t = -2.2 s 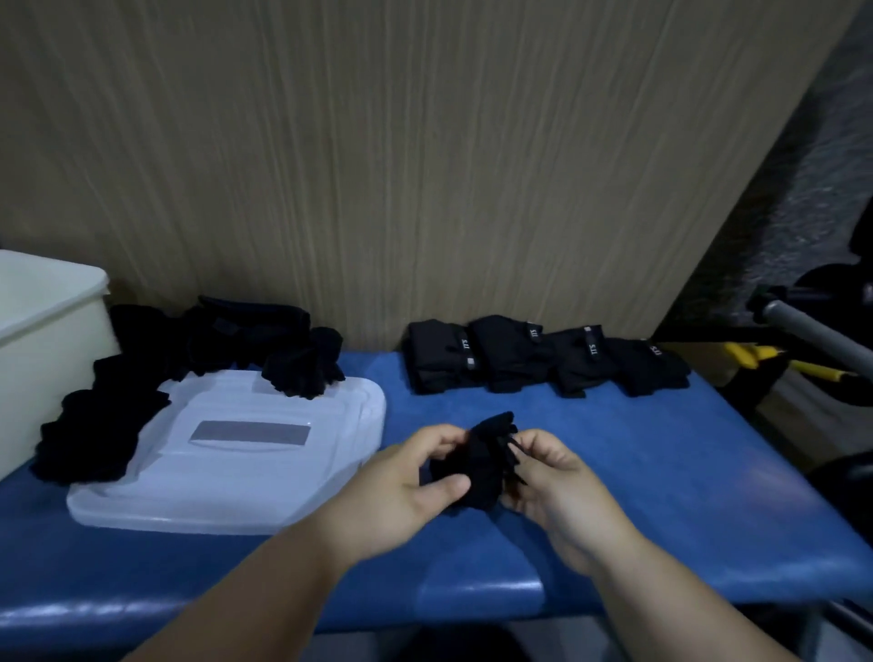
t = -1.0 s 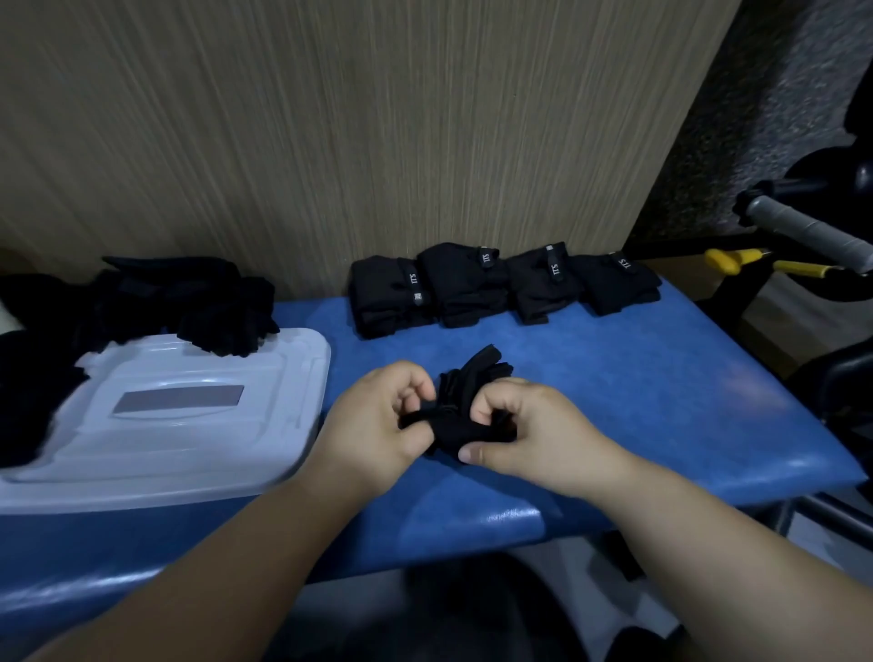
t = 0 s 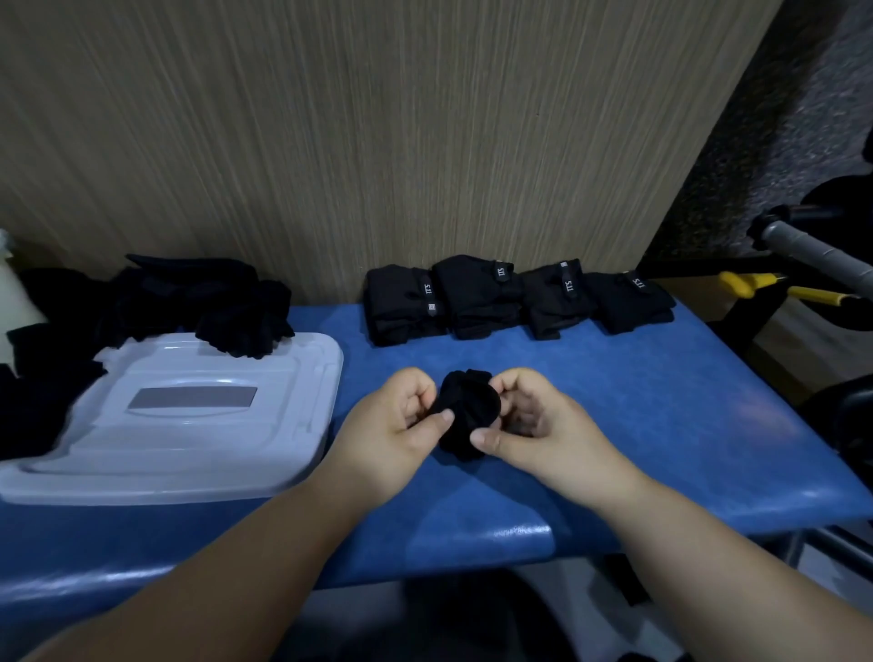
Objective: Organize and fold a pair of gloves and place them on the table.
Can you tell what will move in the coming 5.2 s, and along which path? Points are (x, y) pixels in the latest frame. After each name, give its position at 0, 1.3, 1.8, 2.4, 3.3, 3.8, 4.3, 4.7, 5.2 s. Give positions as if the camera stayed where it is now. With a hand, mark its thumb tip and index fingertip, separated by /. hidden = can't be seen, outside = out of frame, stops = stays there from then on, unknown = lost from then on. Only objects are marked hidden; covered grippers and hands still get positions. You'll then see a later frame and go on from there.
black fingerless glove: (467, 412) (481, 396) (431, 399) (432, 401) (440, 432) (453, 422) (470, 426) (473, 454) (463, 441)
left hand: (453, 411)/(433, 417) (457, 385)/(448, 414) (424, 391)/(433, 393) (391, 355)/(443, 371) (468, 379)/(453, 384) (431, 392)/(447, 377) (427, 384)/(412, 361) (484, 437)/(445, 443) (433, 398)/(411, 422)
right hand: (468, 437)/(482, 405) (495, 419)/(493, 406) (487, 431)/(455, 402) (462, 408)/(481, 388) (481, 393)/(451, 392) (481, 382)/(471, 405) (488, 399)/(488, 384) (490, 437)/(479, 388) (468, 433)/(471, 383)

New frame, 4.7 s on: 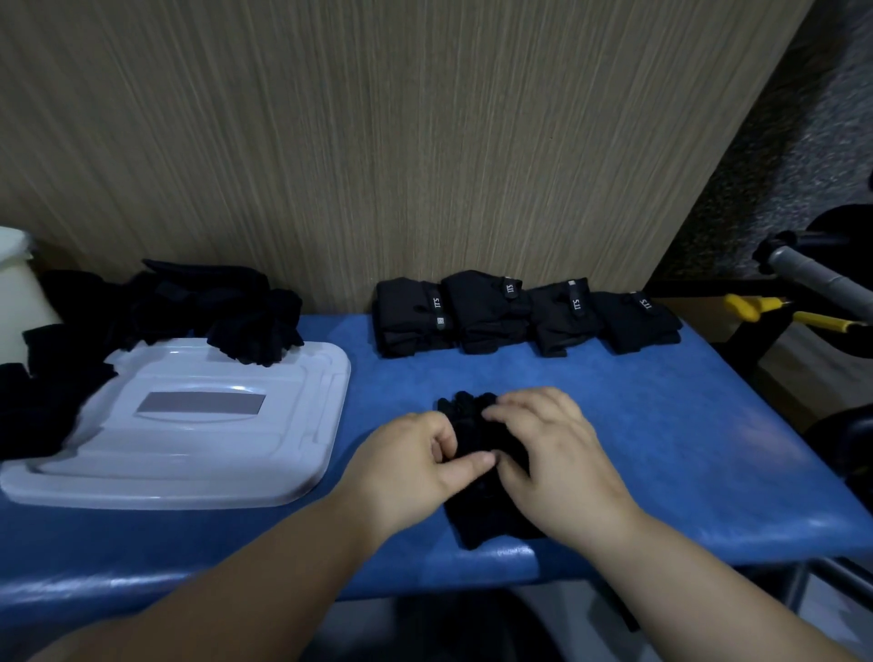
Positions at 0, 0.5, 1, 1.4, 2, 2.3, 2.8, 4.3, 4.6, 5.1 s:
black fingerless glove: (480, 471) (469, 457) (481, 453) (478, 452) (493, 459) (558, 443) (621, 425) (647, 423) stops
black fingerless glove: (256, 332) (256, 332) (256, 332) (256, 332) (256, 332) (256, 332) (256, 332) (251, 329) (248, 336) (366, 414)
left hand: (490, 453)/(451, 458) (440, 413)/(418, 436) (466, 450)/(491, 433) (468, 460)/(471, 405) (478, 465)/(479, 400) (546, 445)/(551, 398) (639, 448)/(635, 403) (242, 357)/(236, 359) (229, 334)/(213, 360) (346, 393)/(334, 375)
right hand: (496, 454)/(486, 404) (474, 449)/(478, 398) (488, 441)/(485, 397) (483, 455)/(491, 400) (507, 433)/(521, 434) (584, 412)/(594, 392) (652, 417)/(645, 380) (270, 329)/(301, 307) (295, 349)/(284, 342) (387, 458)/(379, 442)

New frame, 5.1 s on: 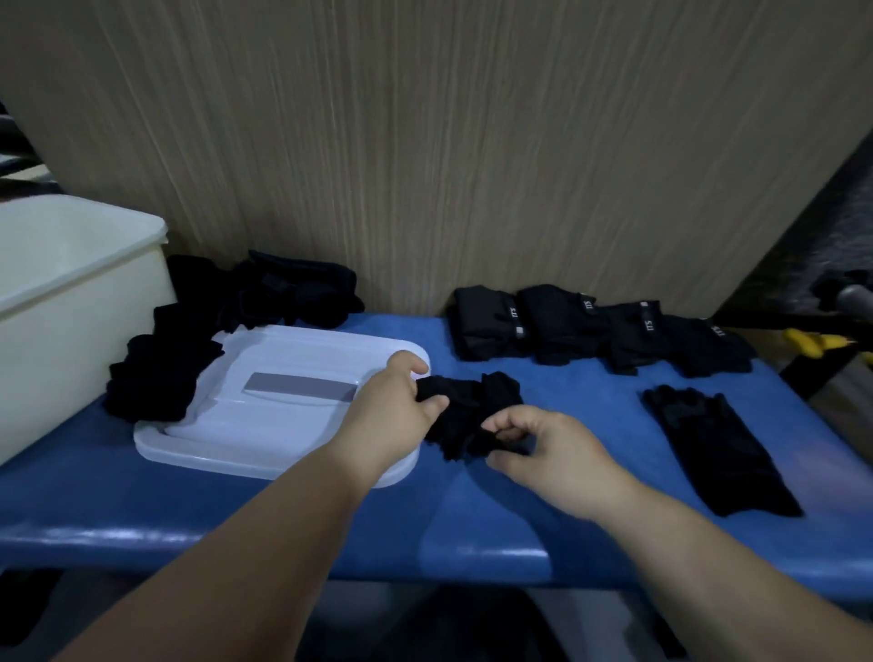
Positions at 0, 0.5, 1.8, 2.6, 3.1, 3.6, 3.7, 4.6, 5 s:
black fingerless glove: (468, 412) (557, 449) (577, 444) (569, 420) (566, 414) (610, 422) (598, 420) (574, 440) (582, 461)
left hand: (442, 391)/(430, 374) (540, 417)/(546, 418) (564, 451)/(590, 428) (556, 427)/(529, 433) (528, 391)/(525, 389) (579, 431)/(559, 404) (588, 419)/(573, 414) (558, 384)/(580, 403) (579, 422)/(563, 410)
right hand: (483, 456)/(478, 440) (557, 448)/(558, 403) (578, 454)/(609, 449) (591, 441)/(615, 440) (613, 409)/(595, 437) (606, 417)/(642, 370) (594, 423)/(636, 360) (590, 429)/(583, 396) (609, 407)/(586, 388)

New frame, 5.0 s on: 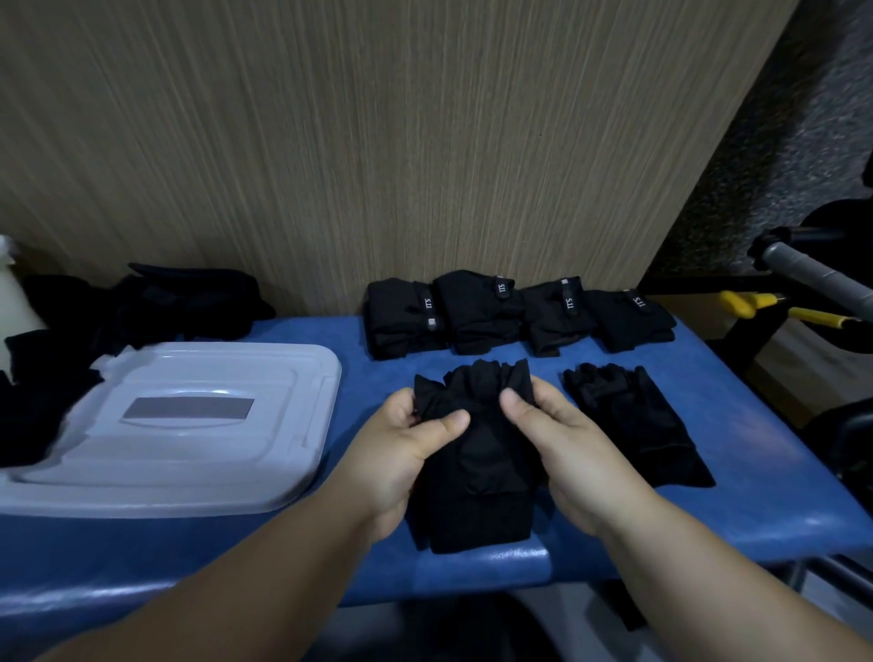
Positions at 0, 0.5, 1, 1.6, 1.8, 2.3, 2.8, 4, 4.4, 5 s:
black fingerless glove: (641, 424) (641, 424) (641, 424) (641, 424) (633, 427) (573, 445) (480, 447) (477, 451) (475, 451) (467, 455)
black fingerless glove: (475, 457) (487, 457) (464, 464) (482, 461) (448, 527) stops
left hand: (468, 416)/(461, 403) (460, 408)/(440, 386) (459, 434)/(469, 400) (466, 452)/(467, 404) (468, 451)/(468, 404) (469, 450)/(469, 402) (449, 435)/(458, 392) (437, 421)/(417, 435) (434, 419)/(419, 399) (454, 462)/(453, 401)
right hand: (500, 396)/(481, 378) (512, 392)/(496, 382) (469, 458)/(471, 402) (578, 387)/(577, 362) (641, 412)/(684, 404) (567, 431)/(581, 391) (527, 398)/(517, 373) (503, 430)/(503, 410) (511, 438)/(503, 418) (480, 459)/(474, 405)

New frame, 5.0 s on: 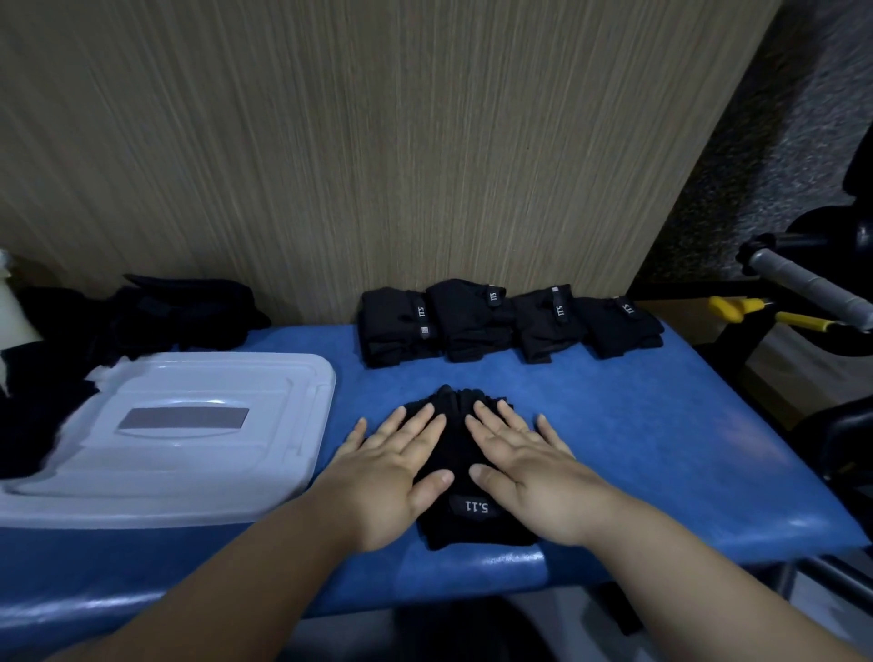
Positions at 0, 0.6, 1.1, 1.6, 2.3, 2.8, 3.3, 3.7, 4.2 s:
black fingerless glove: (460, 461) (470, 462) (468, 454) (480, 428) (470, 442) (463, 450) (452, 435) (454, 426) (503, 385)
black fingerless glove: (439, 533) (438, 534) (434, 516) (469, 438) hidden hidden hidden hidden hidden
left hand: (446, 468)/(445, 408) (400, 496)/(470, 470) (415, 483)/(462, 458) (444, 431)/(453, 422) (432, 426)/(412, 370) (473, 483)/(460, 405) (400, 422)/(383, 403) (439, 417)/(417, 421) (483, 381)/(489, 377)
right hand: (472, 465)/(466, 411) (542, 478)/(492, 458) (524, 498)/(478, 451) (492, 485)/(490, 441) (498, 433)/(511, 390) (478, 442)/(471, 394) (479, 437)/(485, 410) (462, 450)/(480, 404) (514, 394)/(503, 383)

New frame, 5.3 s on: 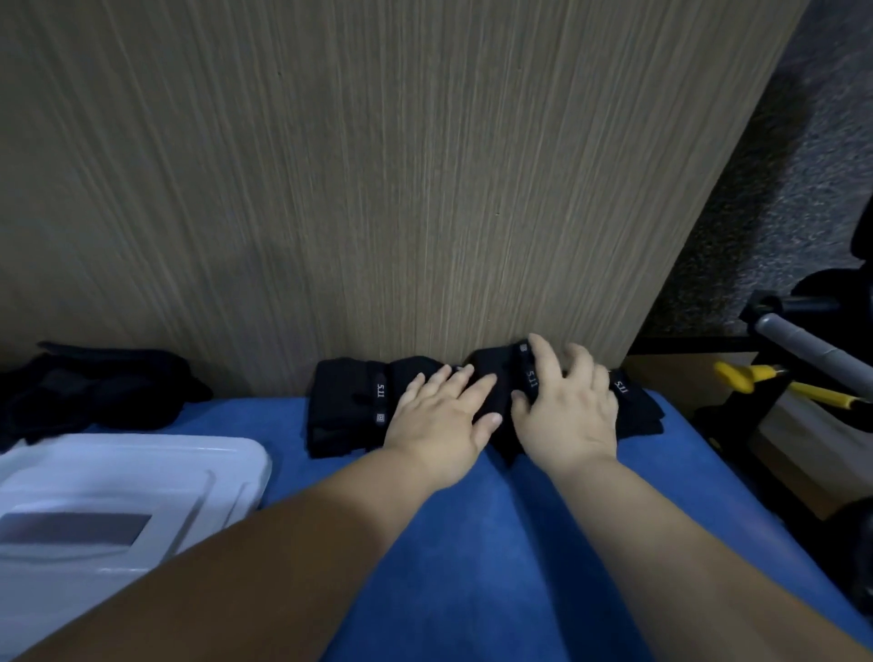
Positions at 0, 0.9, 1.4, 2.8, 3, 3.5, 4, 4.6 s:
black fingerless glove: (116, 375) (116, 375) (116, 375) (114, 456) (136, 481) (291, 556) (367, 597) (388, 597)
left hand: (494, 406)/(490, 364) (477, 396)/(478, 346) (181, 462)/(194, 443) (66, 443)/(79, 450) (75, 452)/(67, 428) (232, 567)/(243, 534) (325, 608)/(344, 538) (376, 616)/(394, 532)
right hand: (519, 389)/(537, 333) (515, 380)/(517, 350) (302, 453)/(296, 447) (68, 527)/(117, 478) (79, 561)/(126, 514) (296, 567)/(316, 516) (390, 600)/(398, 541) (388, 607)/(404, 518)

